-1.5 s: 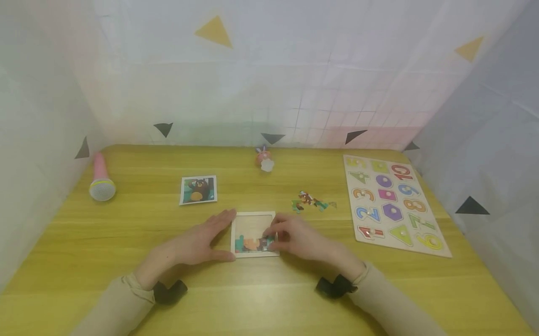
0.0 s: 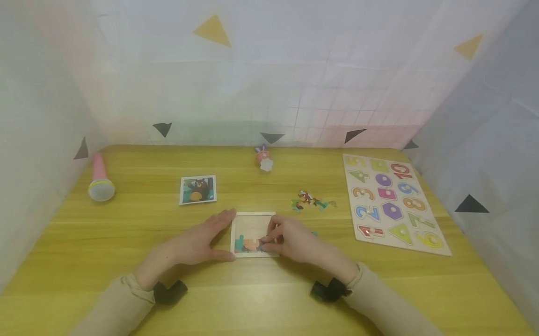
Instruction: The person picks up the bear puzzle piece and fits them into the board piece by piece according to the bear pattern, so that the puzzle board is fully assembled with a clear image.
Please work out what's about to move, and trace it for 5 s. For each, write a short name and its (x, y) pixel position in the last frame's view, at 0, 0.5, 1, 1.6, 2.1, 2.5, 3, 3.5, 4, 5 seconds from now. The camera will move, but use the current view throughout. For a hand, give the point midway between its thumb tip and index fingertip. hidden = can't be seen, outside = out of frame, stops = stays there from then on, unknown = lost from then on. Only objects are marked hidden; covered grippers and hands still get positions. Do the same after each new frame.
right hand: (267, 247) (269, 246) (272, 243) (310, 202) (328, 194) (331, 197) (327, 203) (328, 206) stops

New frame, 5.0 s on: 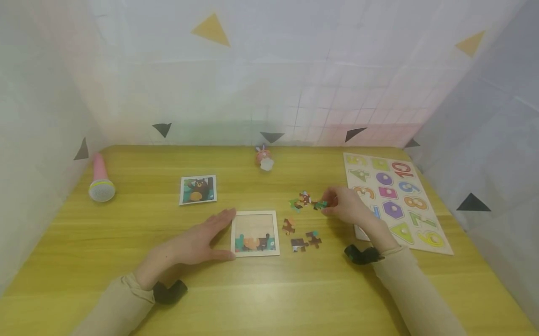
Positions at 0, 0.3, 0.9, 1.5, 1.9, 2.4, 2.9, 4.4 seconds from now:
teal edge puzzle piece: (321, 204) (321, 205) (316, 203) (307, 200) (301, 205) (288, 215) (263, 223) (241, 231)
right hand: (329, 207) (328, 207) (323, 206) (312, 198) (308, 201) (290, 211) (266, 219) (243, 230)

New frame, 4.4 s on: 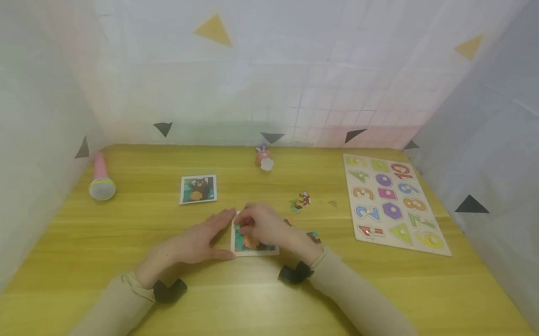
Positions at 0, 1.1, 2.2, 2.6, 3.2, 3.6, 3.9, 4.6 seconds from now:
right hand: (243, 230) (242, 231) (306, 205) (301, 205) (301, 209) (301, 210) stops

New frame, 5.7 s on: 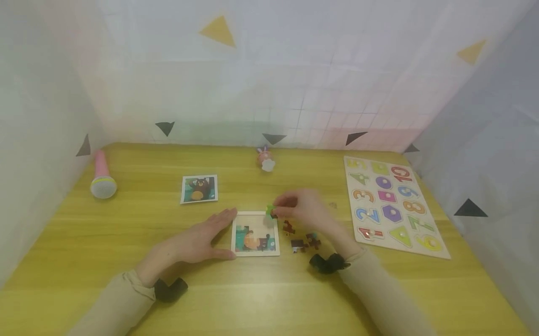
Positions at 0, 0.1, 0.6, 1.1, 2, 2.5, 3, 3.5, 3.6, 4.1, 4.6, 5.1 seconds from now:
light green corner puzzle piece: (271, 211) (263, 213) (242, 219) stops
right hand: (279, 210) (270, 211) (249, 217) (248, 218) (247, 221) (247, 221) (268, 215) (309, 202) stops

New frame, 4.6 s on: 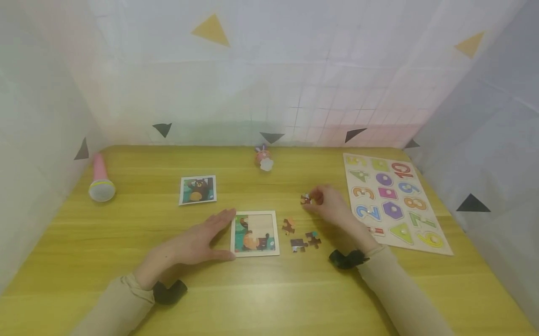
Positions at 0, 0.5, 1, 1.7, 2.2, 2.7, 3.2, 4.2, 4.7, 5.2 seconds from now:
bear face puzzle piece: (307, 199) (307, 198) (304, 198) (301, 198) (273, 204) (253, 219) stops
right hand: (312, 201) (312, 200) (308, 199) (307, 200) (280, 203) (259, 216) (256, 218) (254, 221) (258, 222) (272, 212)

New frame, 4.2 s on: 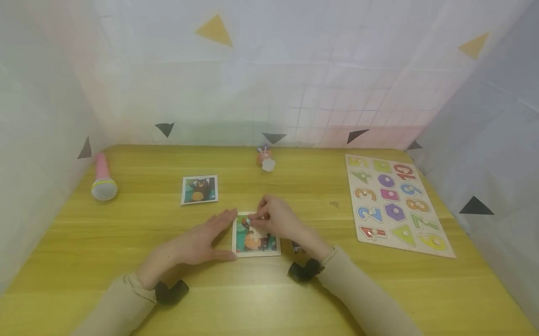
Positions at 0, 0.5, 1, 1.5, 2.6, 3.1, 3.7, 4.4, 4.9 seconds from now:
right hand: (255, 222) (260, 222) (273, 213) (301, 215) (297, 226) (300, 227) (298, 225) (299, 219) (296, 220)

